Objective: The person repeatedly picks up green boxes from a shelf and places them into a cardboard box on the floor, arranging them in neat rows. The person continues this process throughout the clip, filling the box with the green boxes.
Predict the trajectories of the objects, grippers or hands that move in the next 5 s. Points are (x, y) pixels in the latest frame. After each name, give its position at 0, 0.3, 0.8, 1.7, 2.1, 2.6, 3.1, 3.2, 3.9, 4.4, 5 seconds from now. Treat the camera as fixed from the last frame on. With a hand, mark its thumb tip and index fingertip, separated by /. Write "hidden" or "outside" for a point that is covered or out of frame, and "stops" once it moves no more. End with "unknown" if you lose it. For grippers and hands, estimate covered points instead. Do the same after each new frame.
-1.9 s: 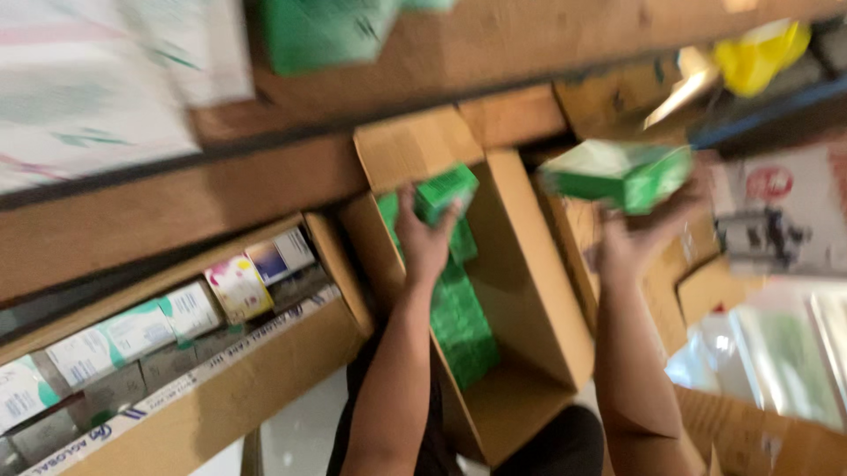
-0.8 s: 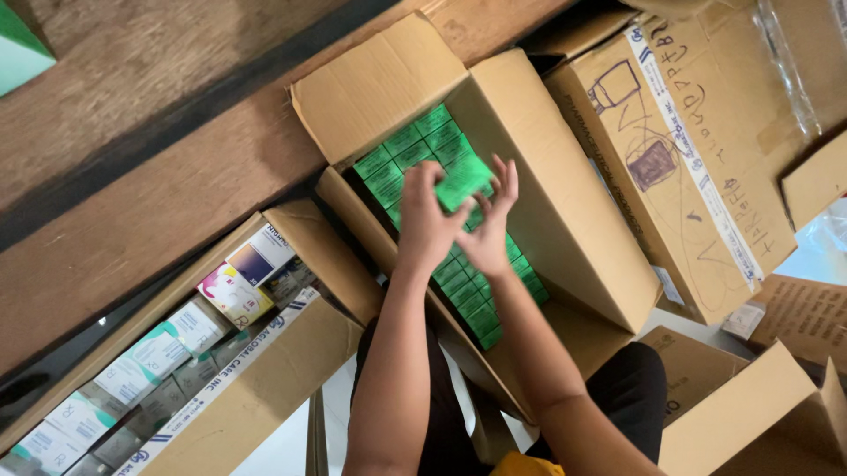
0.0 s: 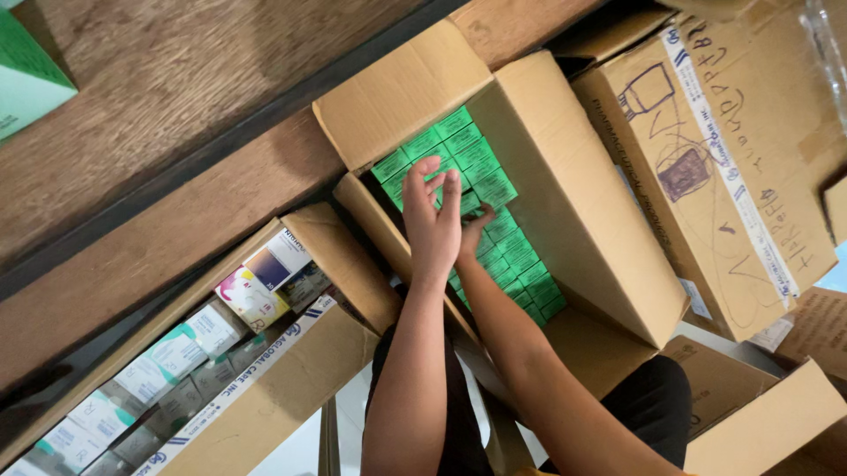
green medicine box: hidden hidden outside (538, 32) (551, 265) (592, 316) (594, 341) (597, 343) (601, 360) (591, 323) (465, 239)
pair of green medicine boxes: (29, 77) (29, 77) (29, 77) (240, 111) (469, 249) (519, 257) (532, 302) (533, 300) (534, 303) (528, 287) (474, 222)
left hand: (454, 170)/(439, 157) (457, 166)/(442, 155) (444, 181)/(417, 158) (300, 243)/(114, 135) (489, 278)/(437, 236) (528, 291)/(497, 236) (531, 342)/(505, 273) (531, 340)/(505, 270) (532, 341)/(504, 272) (521, 318)/(496, 261) (495, 249)/(442, 215)
right hand: (472, 207)/(480, 203) (461, 212)/(466, 207) (485, 181)/(492, 156) (581, 150)/(674, 65) (560, 308)/(594, 269) (612, 380)/(655, 330) (610, 404)/(665, 358) (611, 406)/(668, 363) (628, 400)/(661, 383) (614, 372)/(641, 345) (467, 249)/(482, 249)

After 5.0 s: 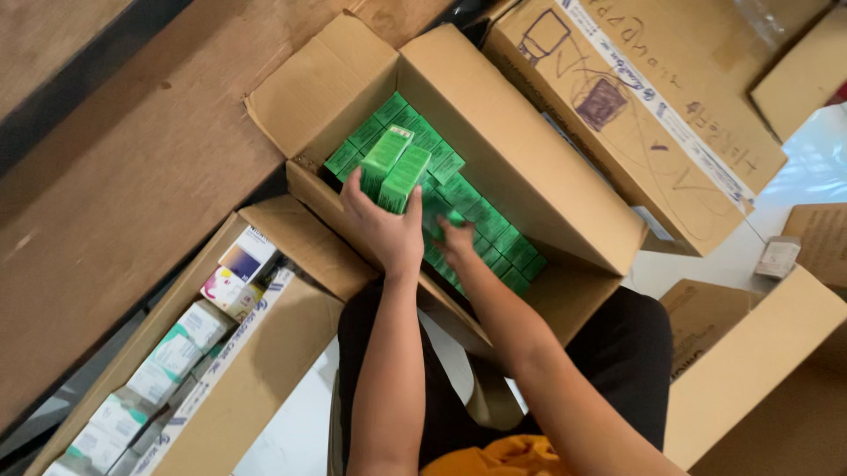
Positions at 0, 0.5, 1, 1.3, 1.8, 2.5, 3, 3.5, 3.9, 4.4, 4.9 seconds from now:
pair of green medicine boxes: (394, 169) (403, 175) (472, 220) (470, 217) (405, 211) (392, 202) (395, 203) (403, 207) hidden hidden hidden
left hand: (419, 189)/(361, 167) (424, 201)/(374, 169) (479, 241)/(458, 202) (487, 227)/(459, 194) (495, 234)/(470, 190) (500, 233)/(471, 192) (501, 233)/(473, 192) (503, 232)/(474, 191) (492, 219)/(468, 187) (289, 120)/(215, 70) outside
right hand: (440, 218)/(457, 216) (440, 212)/(464, 181) (452, 241)/(485, 205) (451, 233)/(467, 209) (397, 228)/(415, 193) (383, 217)/(399, 184) (400, 215)/(413, 194) (434, 201)/(440, 198) (450, 211)/(452, 205) (378, 106)/(377, 88) outside

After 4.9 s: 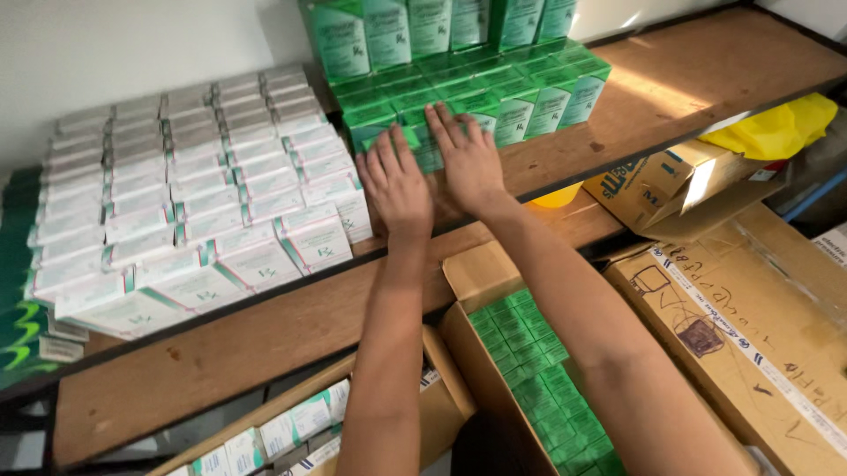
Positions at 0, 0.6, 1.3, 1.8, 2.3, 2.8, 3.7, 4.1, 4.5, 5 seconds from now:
green medicine box: (375, 136) (412, 160) (594, 381) (598, 400) (611, 398) (612, 395) (619, 379) (638, 378) (578, 387) (548, 354)
green medicine box: (423, 130) (559, 226) (653, 410) (635, 408) (641, 406) (642, 400) (632, 374) (645, 372) (584, 382) (556, 354)
left hand: (410, 162)/(397, 129) (423, 176)/(424, 144) (582, 371)/(575, 339) (590, 376)/(591, 362) (604, 373)/(609, 362) (604, 368)/(610, 359) (623, 396)/(618, 356) (625, 406)/(627, 350) (540, 318)/(523, 303) (544, 318)/(526, 304)
right hand: (444, 160)/(433, 107) (579, 249)/(602, 219) (671, 421)/(678, 389) (639, 390)/(638, 379) (645, 382)/(637, 376) (644, 377)/(641, 372) (630, 376)/(636, 360) (624, 382)/(651, 361) (573, 400)/(595, 375) (532, 360)/(573, 350)

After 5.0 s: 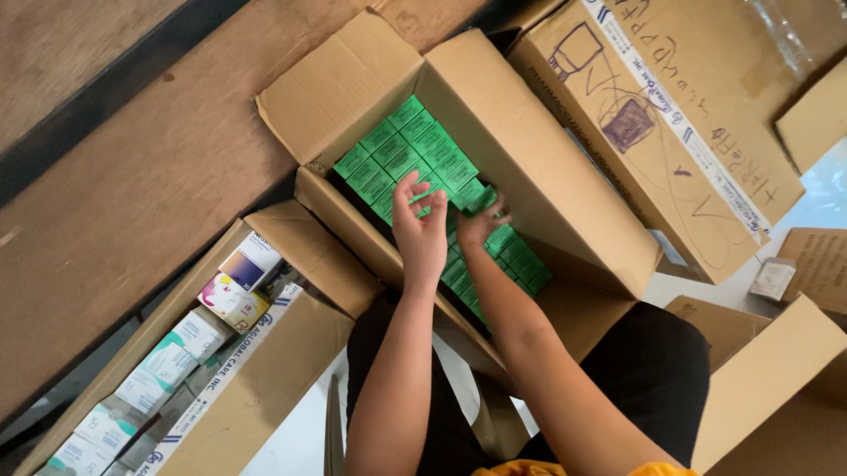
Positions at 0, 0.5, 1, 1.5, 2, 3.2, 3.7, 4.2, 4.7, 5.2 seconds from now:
green medicine box: (471, 200) (467, 183) (489, 206) stops
green medicine box: (480, 197) (478, 189) (499, 216) stops
pair of green medicine boxes: hidden hidden hidden outside outside outside (492, 71) (504, 237) (483, 233) (494, 239)
left hand: (442, 193)/(417, 172) (447, 192)/(423, 171) (451, 194)/(432, 179) (268, 35)/outside outside outside outside (465, 244)/(428, 212) (484, 232)/(464, 202) (490, 226)/(470, 199)
right hand: (453, 209)/(501, 188) (455, 192)/(485, 183) (466, 217)/(494, 201) (424, 139)/(436, 76) outside outside (499, 86)/outside (489, 244)/(527, 227) (469, 243)/(494, 226) (470, 239)/(518, 232)

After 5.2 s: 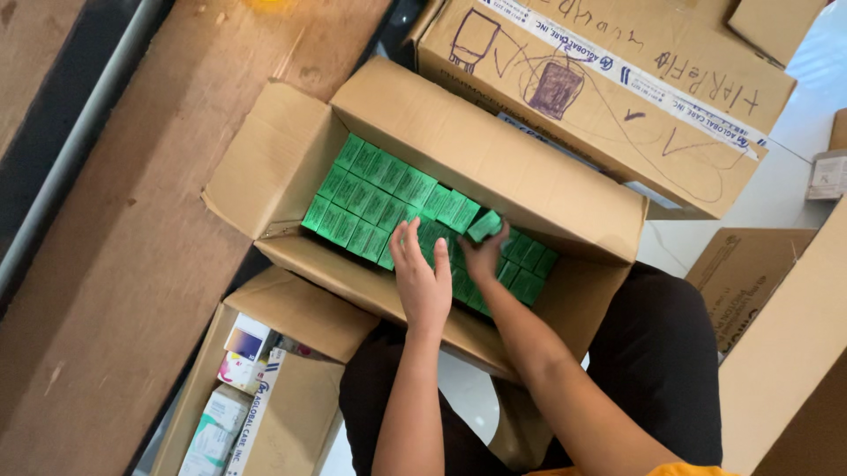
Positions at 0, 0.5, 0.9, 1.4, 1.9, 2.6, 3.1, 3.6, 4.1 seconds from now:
left hand: (441, 235)/(416, 214) (441, 238)/(416, 215) (440, 239)/(416, 216) (439, 239)/(415, 218) (434, 237)/(411, 218) (424, 239)/(406, 221) (23, 89)/outside (17, 75)/outside (19, 70)/outside
right hand: (458, 235)/(504, 214) (457, 238)/(489, 213) (448, 245)/(456, 230) (428, 245)/(431, 223) (423, 249)/(423, 244) (463, 258)/(464, 247) (313, 112)/(306, 79) outside outside

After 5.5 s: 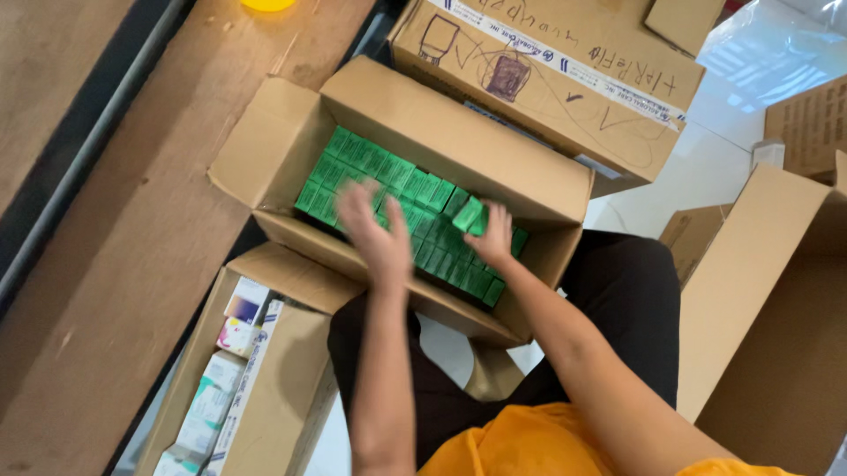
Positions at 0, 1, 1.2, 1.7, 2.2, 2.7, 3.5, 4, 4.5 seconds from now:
green medicine box: (471, 217) (481, 215) (484, 217) (489, 222) (489, 222) (489, 222) (489, 222) hidden hidden
left hand: (388, 198)/(360, 182) (467, 247)/(453, 215) (465, 245)/(450, 214) (461, 247)/(447, 219) (462, 241)/(449, 217) (447, 217)/(435, 197) (121, 44)/(40, 4) (136, 43)/outside (170, 43)/outside
right hand: (465, 234)/(481, 200) (459, 232)/(485, 210) (459, 231)/(490, 214) (453, 245)/(479, 231) (411, 229)/(412, 198) (404, 226)/(400, 203) outside outside outside

